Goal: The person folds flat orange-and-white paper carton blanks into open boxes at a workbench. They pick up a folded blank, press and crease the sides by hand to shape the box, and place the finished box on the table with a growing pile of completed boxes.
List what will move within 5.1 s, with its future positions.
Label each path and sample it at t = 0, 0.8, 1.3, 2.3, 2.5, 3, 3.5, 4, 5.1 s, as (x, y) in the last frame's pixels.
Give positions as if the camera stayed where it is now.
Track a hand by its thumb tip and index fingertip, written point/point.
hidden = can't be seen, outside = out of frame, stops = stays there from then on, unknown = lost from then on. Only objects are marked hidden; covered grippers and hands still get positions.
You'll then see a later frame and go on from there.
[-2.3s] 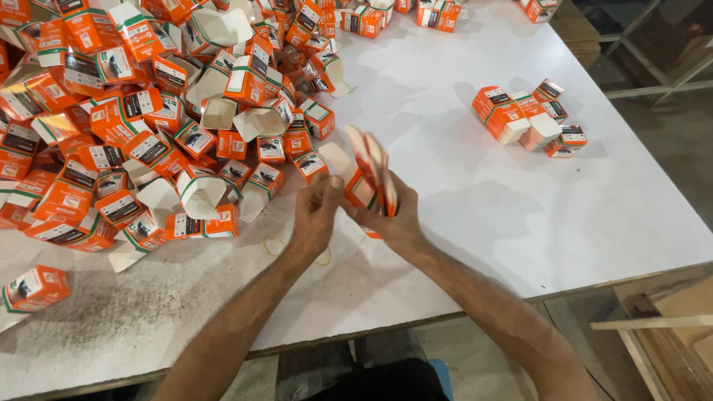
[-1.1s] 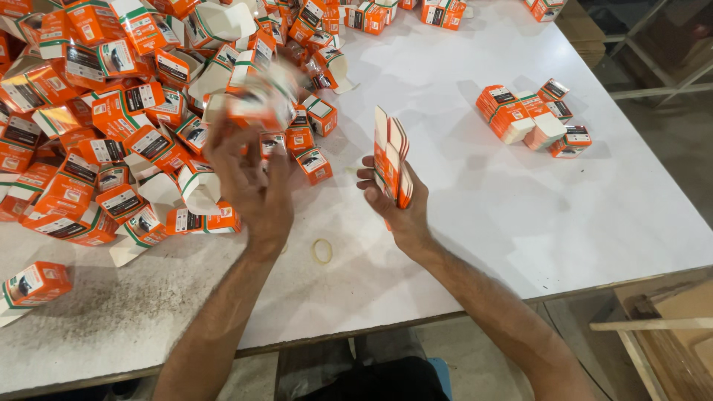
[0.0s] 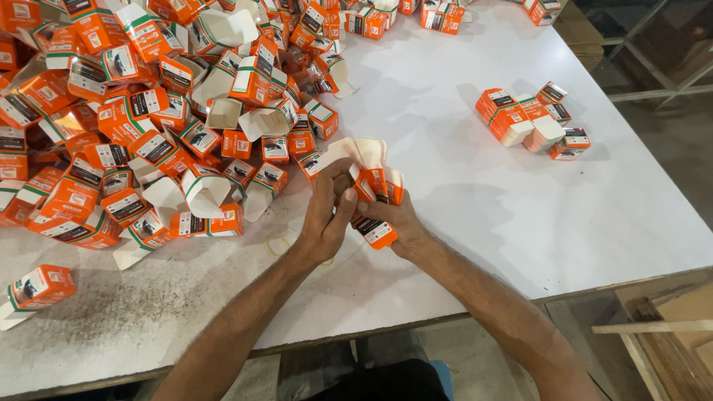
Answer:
thin stack of flat orange carton blanks: (381, 180) (382, 174) (386, 173) (374, 179) (374, 191) (392, 175) (383, 184) (397, 173) (378, 189)
left hand: (352, 186)/(348, 157) (340, 182)/(341, 165) (345, 185)/(357, 179) (328, 169)/(308, 135) (354, 189)/(347, 170) (349, 188)/(335, 161) (344, 181)/(334, 161) (340, 184)/(354, 183) (355, 197)/(349, 196)
right hand: (361, 201)/(355, 177) (358, 205)/(358, 172) (366, 195)/(365, 175) (363, 198)/(354, 172) (361, 204)/(349, 192) (364, 199)/(363, 175) (349, 212)/(355, 174) (375, 188)/(369, 169) (372, 190)/(355, 190)

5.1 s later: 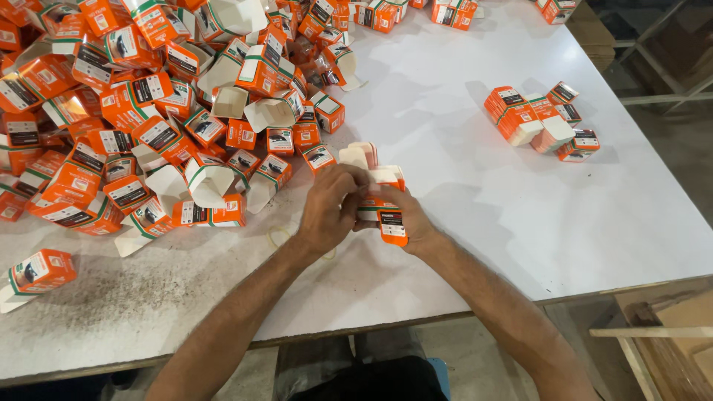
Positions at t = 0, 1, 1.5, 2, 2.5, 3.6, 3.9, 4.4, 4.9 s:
thin stack of flat orange carton blanks: (382, 184) (394, 168) (401, 168) (384, 188) (388, 179) (400, 172) (391, 180) (386, 194) (388, 177)
orange-and-white carton: hidden hidden hidden hidden (371, 211) (379, 205) (373, 186) hidden hidden
left hand: (358, 192)/(353, 190) (351, 178)/(353, 167) (358, 183)/(362, 181) (357, 183)/(355, 146) (359, 184)/(364, 159) (349, 179)/(363, 180) (358, 183)/(349, 180) (362, 198)/(370, 170) (358, 182)/(354, 152)
right hand: (376, 185)/(359, 185) (369, 193)/(370, 166) (371, 189)/(372, 167) (373, 193)/(353, 175) (371, 192)/(364, 174) (380, 181)/(373, 169) (361, 203)/(379, 159) (374, 190)/(351, 188) (370, 193)/(362, 177)

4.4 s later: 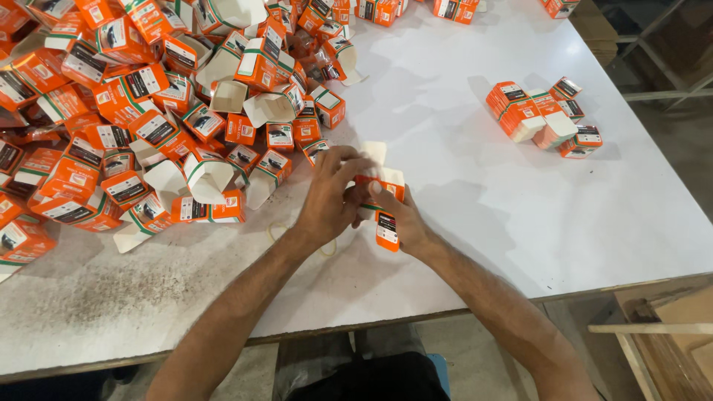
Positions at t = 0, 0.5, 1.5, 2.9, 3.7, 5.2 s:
thin stack of flat orange carton blanks: (387, 189) (389, 173) (394, 170) hidden hidden hidden
left hand: (362, 193)/(371, 166) (358, 178)/(355, 147) (349, 167)/(358, 169) (357, 178)/(361, 152) (358, 179)/(357, 168) (334, 165)/(329, 148)
right hand: (375, 186)/(352, 183) (370, 189)/(363, 173) (374, 182)/(366, 171) (368, 187)/(355, 171) (373, 182)/(364, 162) (473, 116)/(549, 62)

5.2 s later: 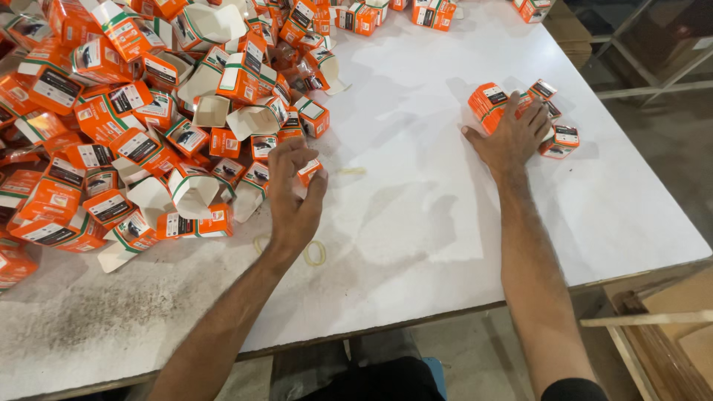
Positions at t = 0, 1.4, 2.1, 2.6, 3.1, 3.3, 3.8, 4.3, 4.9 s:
thick stack of flat orange carton blanks: (507, 111) (393, 176) (422, 150) (422, 160) (443, 153) (411, 177) (417, 169) (420, 165) (439, 152)
medium stack of flat orange carton blanks: hidden (362, 178) (376, 184) (360, 191) (364, 194) (356, 193) (361, 198) (331, 164) (293, 138)
left hand: (321, 175)/(315, 158) (368, 206)/(357, 166) (354, 202)/(362, 183) (350, 204)/(359, 189) (362, 207)/(364, 201) (359, 210)/(365, 202) (361, 213)/(368, 204) (339, 180)/(339, 163) (302, 152)/(285, 128)
right hand: (455, 121)/(524, 67) (369, 187)/(361, 169) (406, 166)/(405, 121) (415, 180)/(400, 128) (457, 156)/(424, 117) (423, 200)/(384, 157) (429, 159)/(385, 146) (419, 168)/(397, 133) (417, 175)/(438, 132)

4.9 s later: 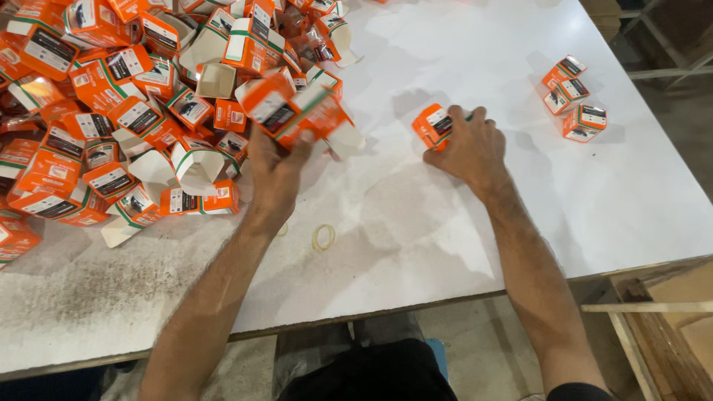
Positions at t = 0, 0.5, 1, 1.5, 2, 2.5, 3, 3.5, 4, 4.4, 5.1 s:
thick stack of flat orange carton blanks: (451, 131) (498, 140) stops
medium stack of flat orange carton blanks: (301, 113) (383, 185) (370, 177) (382, 167) (392, 145) (388, 158) (397, 151) (401, 150) (404, 154) (392, 149) (388, 166)
orange-and-white carton: hidden hidden hidden hidden (384, 174) (363, 173) (378, 187) (386, 187) hidden hidden hidden
orange-and-white carton: hidden hidden hidden hidden hidden hidden hidden hidden hidden (383, 176) (360, 179)
left hand: (310, 128)/(292, 102) (380, 196)/(398, 182) (380, 188)/(330, 117) (362, 174)/(362, 152) (349, 162)/(340, 155) (348, 156)/(363, 173) (351, 159)/(357, 153) (356, 168)/(362, 170) (339, 159)/(334, 117) (358, 165)/(347, 164) (345, 163)/(336, 143)
right hand: (427, 155)/(451, 111) (420, 149)/(356, 150) (365, 212)/(353, 175) (374, 195)/(362, 160) (400, 173)/(358, 159) (360, 200)/(364, 156) (378, 187)/(368, 150) (385, 175)/(373, 148) (383, 176)/(378, 140) (399, 174)/(368, 160) (359, 204)/(377, 144)

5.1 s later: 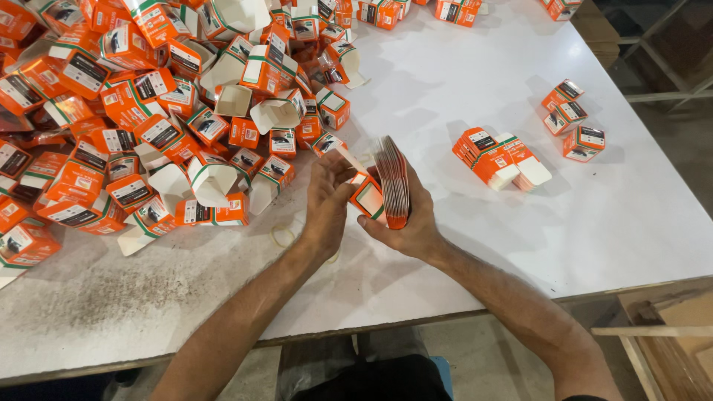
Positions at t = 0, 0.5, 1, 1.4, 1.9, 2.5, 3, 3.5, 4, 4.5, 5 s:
medium stack of flat orange carton blanks: (393, 183) (399, 169) (418, 165) (388, 183) (399, 167) (399, 171) (405, 162) (412, 164) (390, 181) (394, 170) (399, 177)
orange-and-white carton: (365, 194) (381, 203) (315, 84) (365, 68) stops
orange-and-white carton: hidden hidden hidden hidden (378, 201) (367, 192) (383, 197) (306, 68) (347, 57) stops
left hand: (352, 179)/(343, 160) (353, 176)/(360, 177) (341, 164)/(328, 138) (368, 190)/(359, 185) (363, 185)/(357, 154) (351, 169)/(345, 151) (356, 182)/(362, 178) (348, 172)/(337, 140) (371, 191)/(358, 167) (366, 187)/(362, 157) (348, 172)/(348, 165)
right hand: (365, 220)/(382, 161) (384, 198)/(375, 171) (380, 192)/(392, 148) (385, 206)/(366, 179) (385, 201)/(376, 169) (374, 208)/(380, 163) (389, 190)/(382, 165) (386, 191)/(390, 156) (390, 209)/(370, 185) (387, 198)/(371, 171) (365, 219)/(381, 168)

